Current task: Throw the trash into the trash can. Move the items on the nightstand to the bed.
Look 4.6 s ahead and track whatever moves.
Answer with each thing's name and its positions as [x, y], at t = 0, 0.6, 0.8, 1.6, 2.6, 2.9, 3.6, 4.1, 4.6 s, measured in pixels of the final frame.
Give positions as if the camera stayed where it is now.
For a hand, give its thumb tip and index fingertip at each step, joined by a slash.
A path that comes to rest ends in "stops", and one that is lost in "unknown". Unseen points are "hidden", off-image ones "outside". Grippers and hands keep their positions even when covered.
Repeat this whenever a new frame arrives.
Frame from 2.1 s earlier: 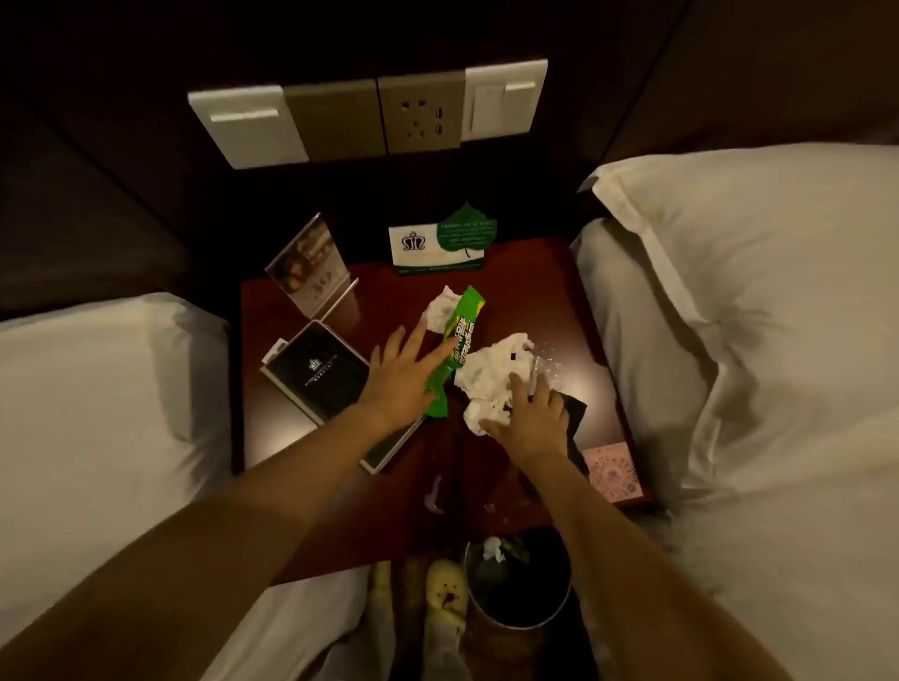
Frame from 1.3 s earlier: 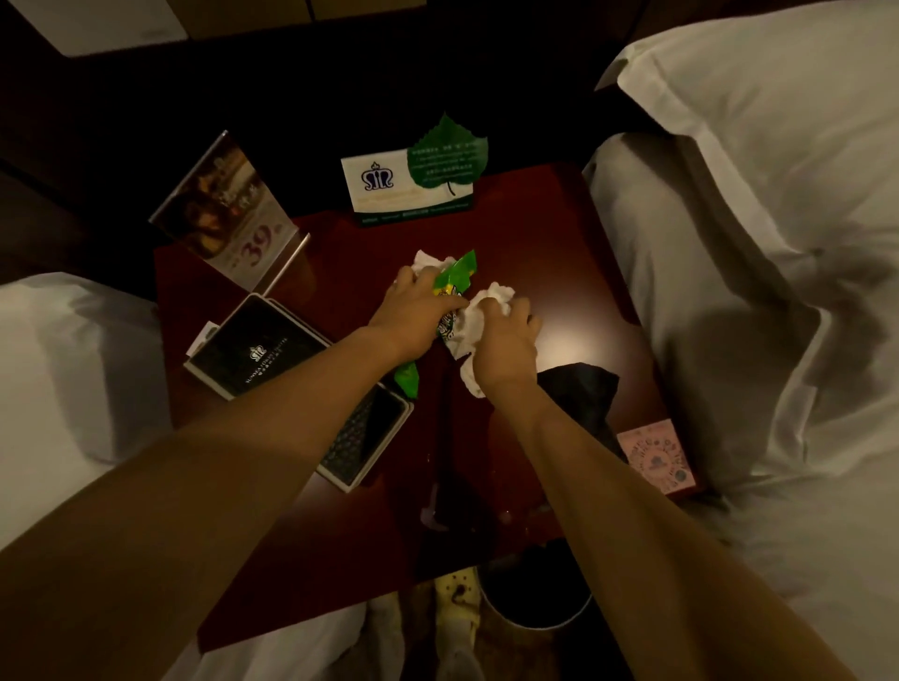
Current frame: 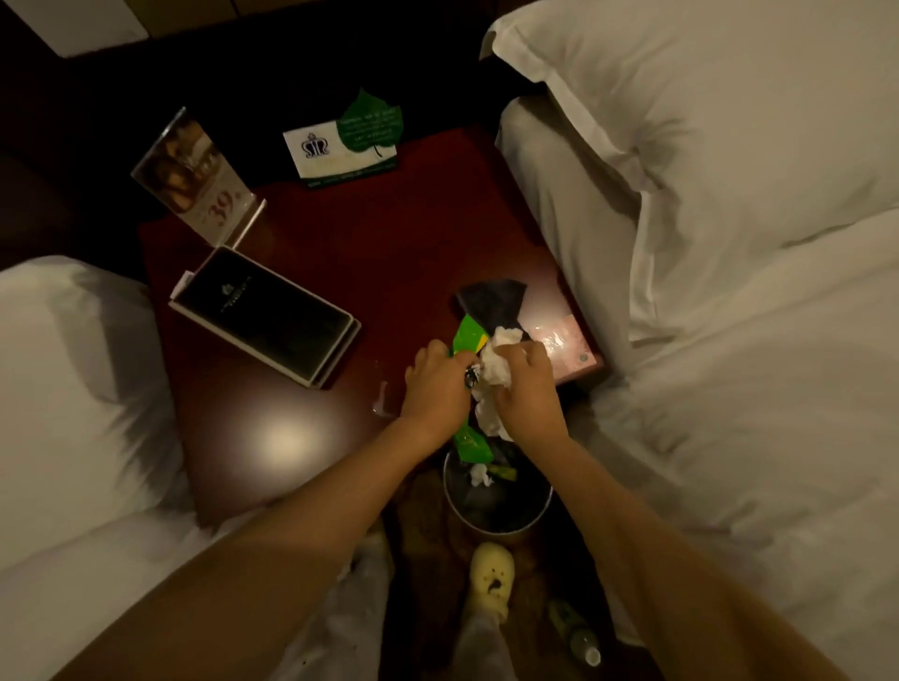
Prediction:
green snack wrapper: [471, 376] [500, 482] [479, 481] [463, 477] [463, 477] [463, 477] [463, 477] [463, 477] hidden
crumpled white tissue: [494, 371] [528, 486] [508, 479] [495, 471] [495, 471] [495, 471] [495, 471] hidden hidden
black leather box with crown logo: [264, 316] [264, 316] [264, 316] [264, 316] [264, 316] [264, 316] [276, 322] [185, 365] [9, 451]
left hand: [464, 377]/[475, 357] [503, 500]/[498, 474] [485, 492]/[477, 472] [494, 494]/[473, 445] [317, 328]/[244, 271] [268, 318]/[182, 281] [263, 332]/[223, 330] [166, 361]/[120, 362] outside
right hand: [499, 383]/[497, 352] [532, 500]/[528, 464] [519, 488]/[519, 456] [487, 484]/[504, 443] [352, 306]/[372, 249] [286, 312]/[310, 246] [229, 315]/[273, 275] [147, 357]/[193, 321] outside/[7, 397]

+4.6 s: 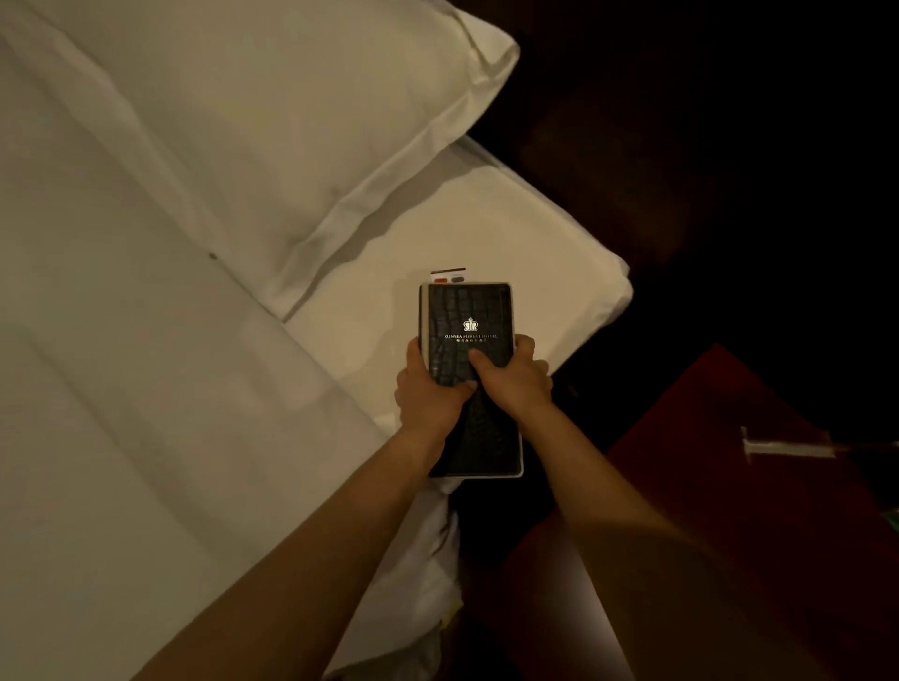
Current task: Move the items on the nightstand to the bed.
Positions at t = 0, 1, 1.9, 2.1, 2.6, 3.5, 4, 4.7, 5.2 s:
black leather box with crown logo: [472, 379] [412, 355] stops
acrylic sign stand with 39 advert: [808, 448] [808, 448] [833, 439] [816, 429] [685, 379] [249, 376] [217, 430] stops
left hand: [481, 377]/[435, 336] [539, 347]/[523, 292] [814, 442]/[800, 436] [806, 433]/[789, 427] [677, 383]/[675, 360] [215, 433]/[211, 378] [171, 467]/[171, 437] [203, 452]/[173, 402] [424, 392]/[400, 343]
right hand: [472, 347]/[510, 337] [542, 361]/[595, 333] [829, 483]/outside [835, 474]/[889, 435] [755, 421]/[757, 388] [294, 384]/[290, 353] [231, 429]/[233, 424] [258, 404]/[290, 374] [473, 381]/[522, 338]

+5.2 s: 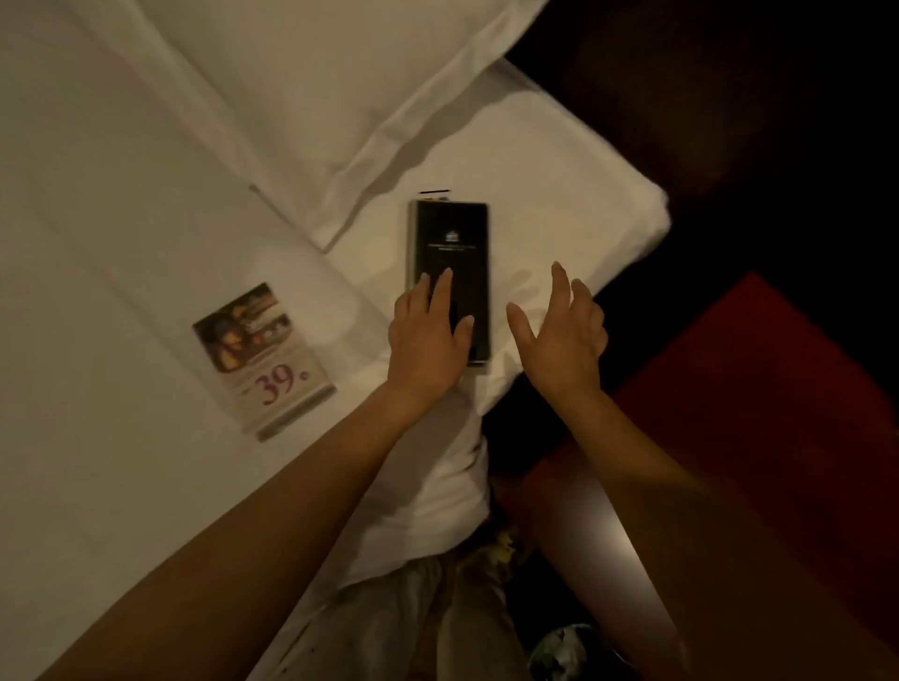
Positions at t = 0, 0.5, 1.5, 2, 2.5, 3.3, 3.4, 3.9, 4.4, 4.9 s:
white card with green leaf: outside outside outside [873, 397] [637, 279] [375, 262] [363, 262] [343, 265] stops
left hand: [467, 312]/[443, 267] [741, 408]/[732, 349] outside [786, 398]/[820, 366] [567, 311]/[593, 265] [323, 314]/[325, 267] [310, 314]/[315, 267] [288, 308]/[294, 269] [298, 295]/[264, 255] [363, 285]/[350, 224]
right hand: [513, 302]/[561, 261] [783, 420]/[847, 409] outside outside [700, 314]/[711, 265] [434, 263]/[411, 219] [419, 263]/[398, 221] [382, 255]/[383, 252] [364, 272]/[376, 240] [436, 268]/[461, 226]

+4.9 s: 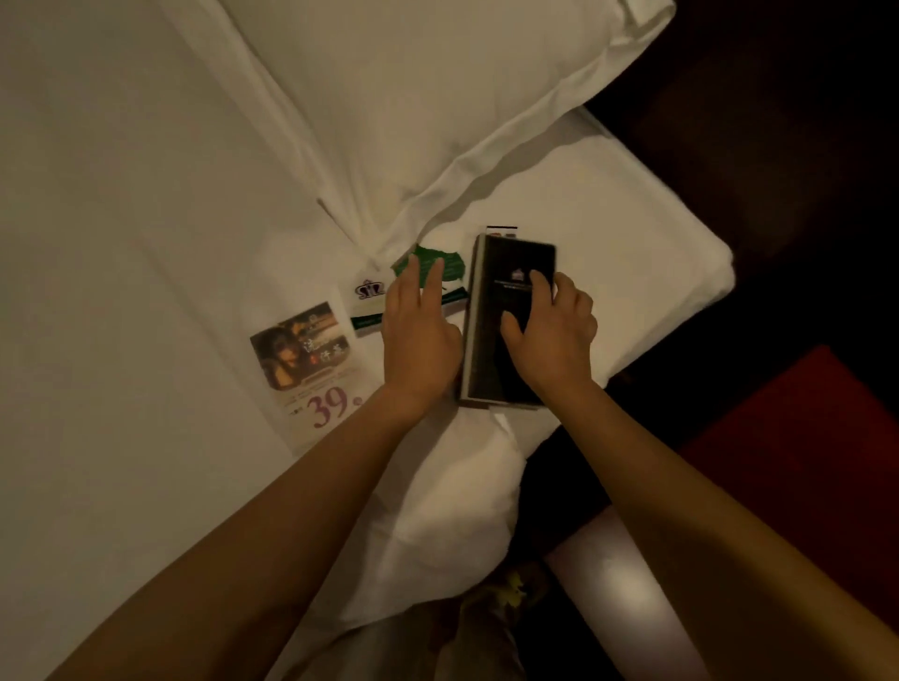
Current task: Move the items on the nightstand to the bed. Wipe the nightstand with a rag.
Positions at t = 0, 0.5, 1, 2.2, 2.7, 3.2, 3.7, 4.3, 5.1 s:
left hand: [436, 319]/[430, 256] [659, 398]/[671, 341] [822, 545]/[857, 497] [898, 641]/outside [887, 631]/outside [882, 630]/outside [893, 636]/outside [841, 635]/[875, 600] [727, 615]/[763, 582]
right hand: [509, 309]/[537, 269] [721, 415]/[765, 383] [868, 581]/outside outside outside outside outside outside outside

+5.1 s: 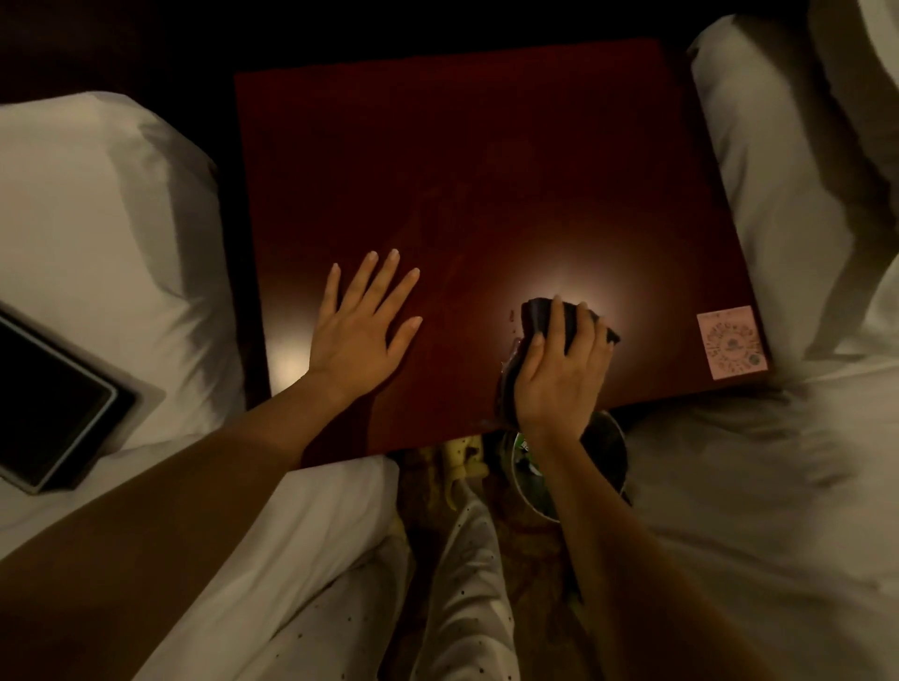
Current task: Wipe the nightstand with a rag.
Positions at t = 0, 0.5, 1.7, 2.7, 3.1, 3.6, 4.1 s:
dark grey rag: [556, 354] [521, 308] [460, 112] [422, 196] [430, 239] [432, 338] [443, 339]
left hand: [415, 318]/[409, 269] [413, 315]/[410, 268] [415, 321]/[409, 267] [412, 315]/[407, 266] [392, 338]/[371, 286] [372, 351]/[349, 301] [373, 351]/[349, 301]
right hand: [544, 335]/[565, 303] [509, 290]/[537, 265] [448, 82]/[455, 47] [396, 185]/[381, 151] [403, 225]/[391, 190] [408, 342]/[404, 300] [419, 341]/[420, 297]

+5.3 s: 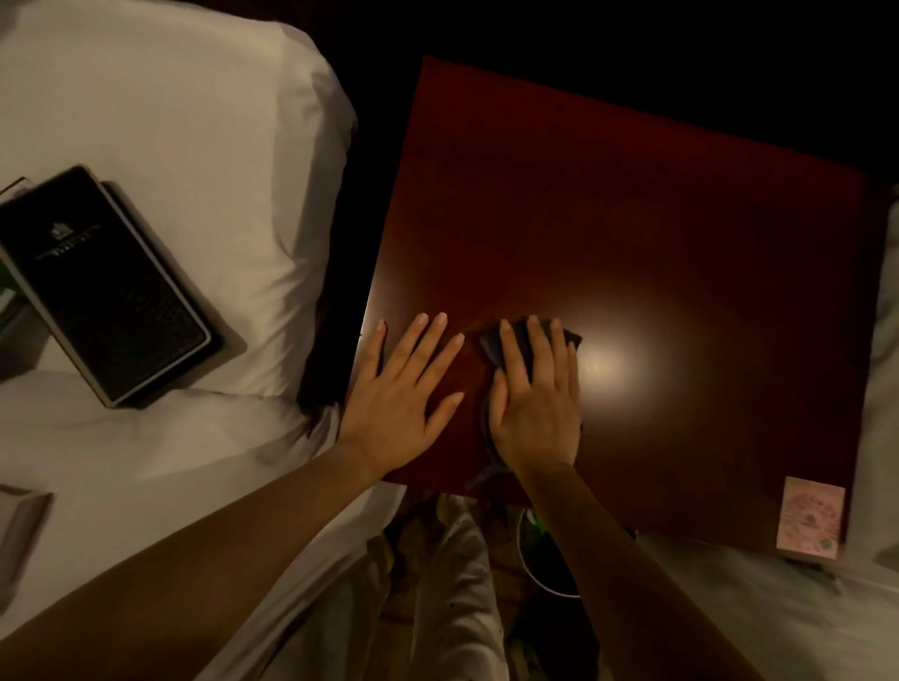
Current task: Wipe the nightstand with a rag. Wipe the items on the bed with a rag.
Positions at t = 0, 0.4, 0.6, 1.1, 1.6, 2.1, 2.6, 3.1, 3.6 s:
acrylic sign stand with 39 advert: [18, 534] [18, 534] [18, 534] [18, 534] [18, 534] [18, 534] [18, 534] [5, 498] outside
dark grey rag: [528, 379] [495, 260] [485, 210] [472, 157] [420, 321] [336, 546] outside outside outside
left hand: [456, 388]/[452, 330] [456, 391]/[452, 331] [458, 390]/[454, 331] [457, 391]/[453, 333] [427, 377]/[405, 315] [313, 497]/[329, 420] outside outside outside
right hand: [502, 370]/[513, 325] [476, 240]/[474, 200] [467, 186]/[463, 146] [453, 136]/[446, 95] [412, 325]/[394, 280] [316, 506]/[311, 452] outside outside outside

